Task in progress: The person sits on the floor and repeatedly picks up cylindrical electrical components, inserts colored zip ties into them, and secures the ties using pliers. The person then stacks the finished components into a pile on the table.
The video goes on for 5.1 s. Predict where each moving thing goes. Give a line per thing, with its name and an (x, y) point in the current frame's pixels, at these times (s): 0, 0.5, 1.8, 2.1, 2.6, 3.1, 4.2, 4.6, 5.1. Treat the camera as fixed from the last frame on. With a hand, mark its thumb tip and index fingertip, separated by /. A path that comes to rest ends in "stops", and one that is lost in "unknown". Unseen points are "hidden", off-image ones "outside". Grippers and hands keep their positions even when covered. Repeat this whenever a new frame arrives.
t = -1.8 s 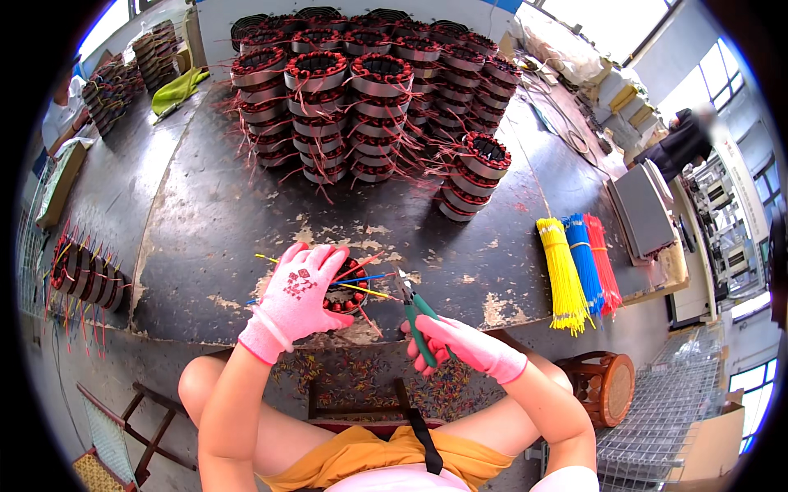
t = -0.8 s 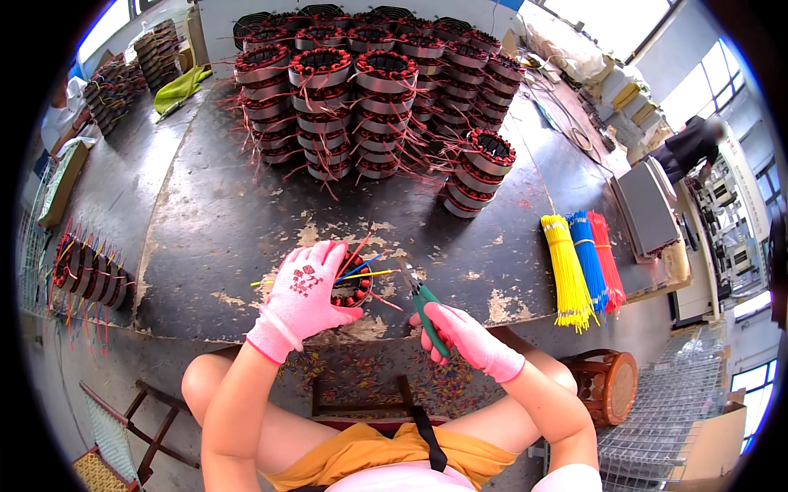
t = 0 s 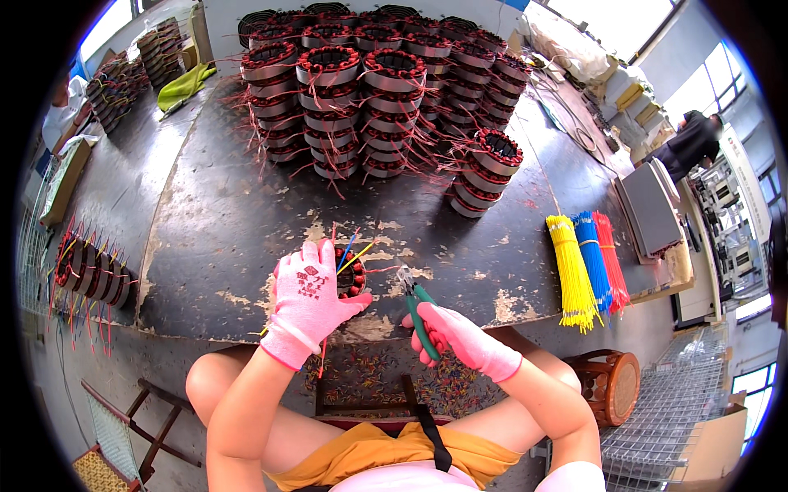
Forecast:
wound stator with colored leads: (336, 274) (301, 303) (64, 244) (62, 244) (67, 245) (58, 256) stops
green-handled cutting pliers: (417, 307) (365, 243) (270, 217) stops
wound stator with red coils: (497, 151) (497, 151) (497, 151) (497, 151) (497, 151) (492, 152) (407, 284) (406, 293) (395, 291)
left hand: (363, 300)/(323, 246) (308, 337)/(314, 271) (87, 283)/(66, 196) (71, 271)/(56, 211) (77, 271)/(63, 213) (151, 262)/(157, 215) (398, 313)/(416, 289) (410, 326)/(412, 295) (402, 323)/(402, 295)
right hand: (421, 305)/(405, 325) (364, 272)/(382, 234) (393, 302)/(385, 265) (393, 305)/(385, 268) (394, 304)/(387, 268) (485, 187)/(507, 146) (587, 305)/(595, 308) (583, 312)/(586, 314) (591, 316)/(591, 317)

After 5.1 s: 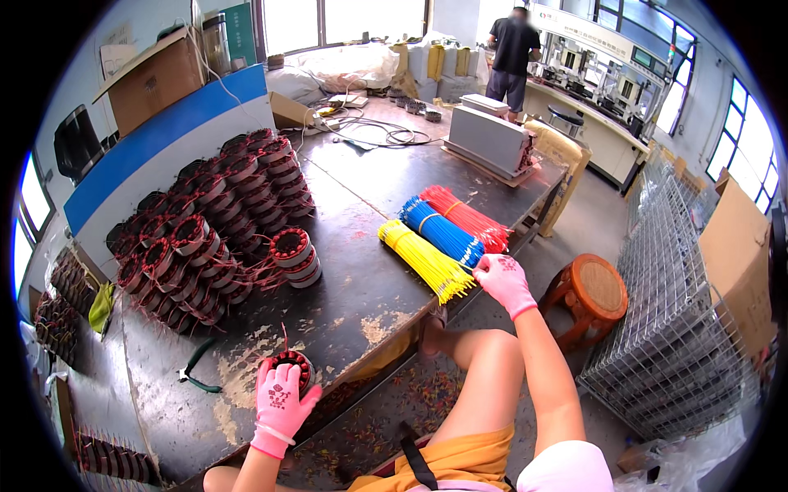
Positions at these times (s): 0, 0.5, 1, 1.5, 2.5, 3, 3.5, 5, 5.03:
wound stator with red coils: (291, 373) (283, 391) (283, 391) (283, 391) (273, 400) (269, 401) stops
yellow lead wire: hidden (316, 316) (279, 366) (258, 392) (255, 398) (262, 394) (261, 401) (271, 397) (271, 397)
left hand: (314, 391)/(298, 372) (306, 402)/(287, 371) (272, 383)/(271, 365) (277, 365)/(273, 357) (280, 378)/(277, 368) (288, 380)/(284, 362) (295, 386)/(291, 375) (310, 386)/(305, 380) (310, 386)/(305, 380)
right hand: (476, 273)/(480, 273) (393, 361)/(395, 353) (271, 482)/(257, 465) outside (321, 409)/(334, 408) (293, 372)/(300, 380) (314, 382)/(308, 372) (324, 379)/(303, 363) (324, 379)/(303, 363)

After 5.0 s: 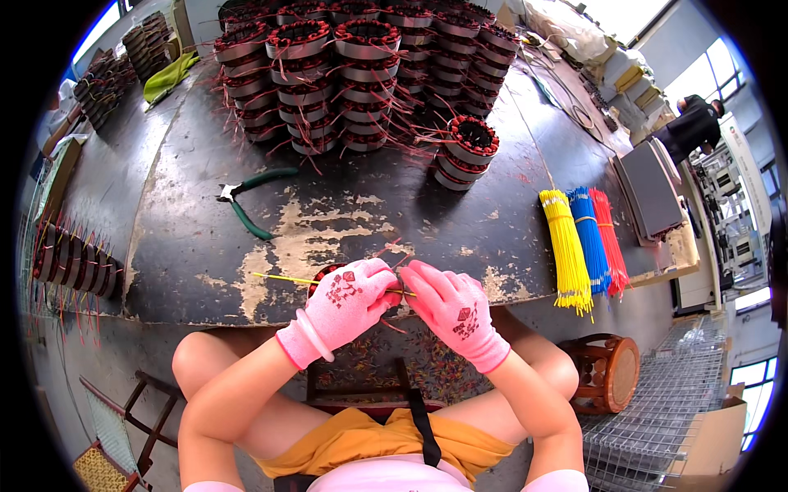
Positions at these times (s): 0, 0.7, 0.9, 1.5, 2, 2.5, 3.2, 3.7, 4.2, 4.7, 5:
wound stator with red coils: (337, 295) (340, 295) (339, 294) (338, 294) (338, 294) (339, 294) (339, 295) (338, 295) (340, 294) (340, 297) (354, 306)
left hand: (393, 300)/(392, 289) (394, 301)/(393, 291) (396, 301)/(390, 290) (392, 300)/(393, 290) (395, 303)/(393, 293) (392, 304)/(393, 295) (393, 305)/(394, 296) (392, 301)/(394, 293) (393, 303)/(394, 294) (396, 303)/(398, 290) (361, 278)/(379, 262)
right hand: (412, 301)/(407, 272) (408, 294)/(410, 283) (408, 288)/(412, 291) (415, 298)/(413, 285) (405, 301)/(413, 286) (424, 321)/(439, 313) (406, 308)/(416, 298) (415, 304)/(420, 295) (420, 299)/(427, 287) (412, 299)/(418, 289) (410, 305)/(396, 291)

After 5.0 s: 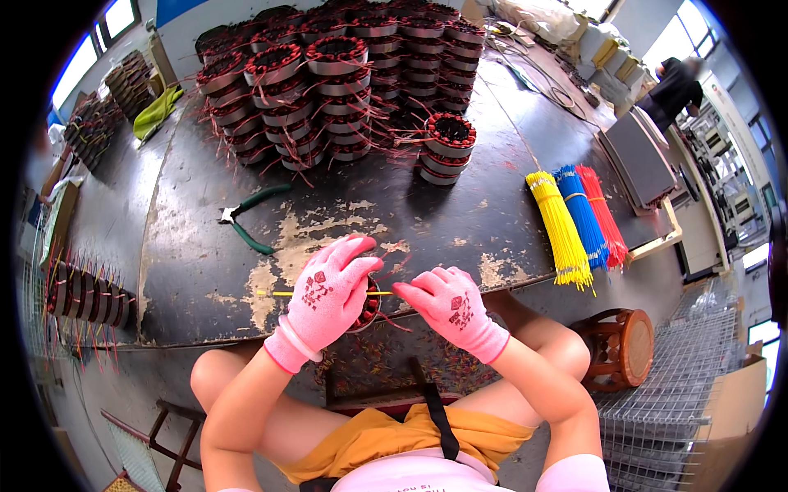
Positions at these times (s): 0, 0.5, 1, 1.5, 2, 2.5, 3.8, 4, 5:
yellow lead wire: (330, 293) (340, 300) (342, 297) (342, 297) (334, 297) (346, 297) (345, 295) (343, 296) (352, 300)
blue lead wire: hidden hidden (600, 264) (374, 270) (332, 298) (328, 301) (343, 303) (341, 304) (349, 305)
left hand: (361, 278)/(376, 261) (357, 278)/(359, 262) (360, 277)/(357, 243) (365, 282)/(376, 260) (378, 283)/(381, 269) (394, 296)/(394, 285) (404, 300)/(403, 292) (403, 301)/(402, 292) (395, 298)/(400, 289)
right hand: (412, 300)/(397, 287) (543, 258)/(547, 255) (608, 283)/(598, 291) (419, 278)/(416, 269) (400, 295)/(400, 285) (413, 292)/(409, 282) (425, 299)/(424, 288) (417, 291)/(416, 288) (406, 381)/(410, 380)

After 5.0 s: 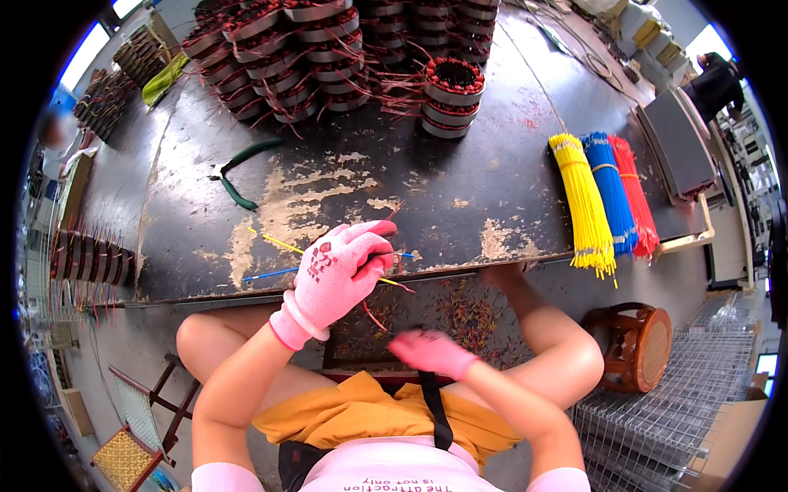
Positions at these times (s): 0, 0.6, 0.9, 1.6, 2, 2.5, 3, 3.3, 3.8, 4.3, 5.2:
left hand: (380, 262)/(385, 253) (391, 253)/(393, 250) (392, 258)/(393, 254) (386, 268)/(386, 262) (380, 266)/(387, 257) (380, 268)/(387, 257) (383, 267)/(388, 257) (383, 265)/(388, 255) (384, 266)/(387, 258) (384, 261)/(385, 253) (355, 241)/(362, 219)
right hand: (398, 353)/(403, 351) (367, 364)/(384, 362) (448, 255)/(445, 230) (447, 281)/(472, 282) (400, 260)/(394, 269) (400, 253)/(402, 263) (404, 264)/(409, 264) (422, 261)/(421, 242) (412, 257)/(419, 250) (412, 246)/(422, 244) (648, 243)/(659, 251)

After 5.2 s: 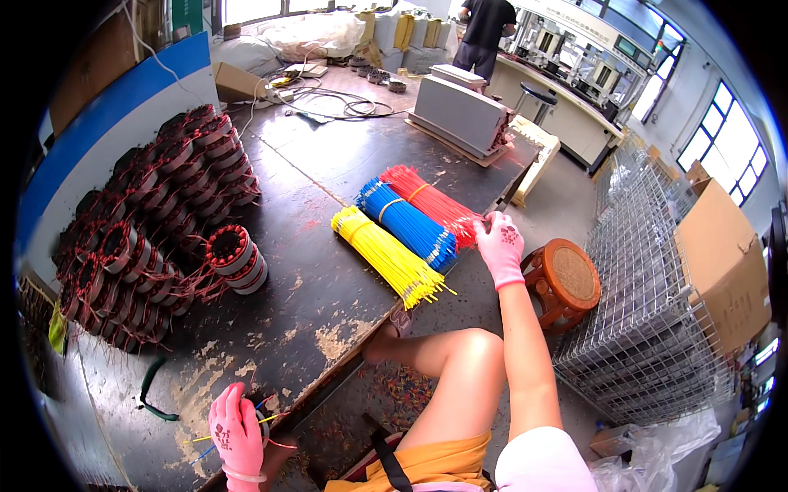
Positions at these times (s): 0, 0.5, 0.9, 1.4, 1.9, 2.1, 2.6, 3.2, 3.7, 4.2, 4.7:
wound stator with red coils: (252, 419) (252, 417) (254, 417) (249, 418) (250, 415) (250, 417) (248, 425) (245, 438) (248, 432) (245, 428) (248, 425)
yellow lead wire: (238, 429) (236, 429) (236, 430) (230, 432) (228, 430) (229, 432) (191, 454) (191, 454) (197, 441) stops
red lead wire: hidden hidden hidden (447, 205) (457, 206) (437, 229) (297, 383) (216, 441) (229, 433) (223, 433) (232, 428)
left hand: (246, 406)/(239, 389) (245, 406)/(237, 389) (248, 405)/(240, 388) (248, 405)/(238, 390) (254, 404)/(241, 388) (254, 405)/(241, 388) (290, 408)/(272, 396) (236, 417)/(232, 399) (247, 399)/(240, 390) (257, 403)/(248, 395) (265, 402)/(258, 398)
right hand: (472, 223)/(488, 218) (469, 231)/(472, 236) (476, 227)/(478, 230) (478, 224)/(483, 222) (498, 220)/(506, 218) (510, 222)/(520, 222) (350, 376)/(348, 365) (293, 377)/(289, 367) (266, 397)/(258, 389) (265, 387)/(261, 383) (265, 381)/(264, 373)

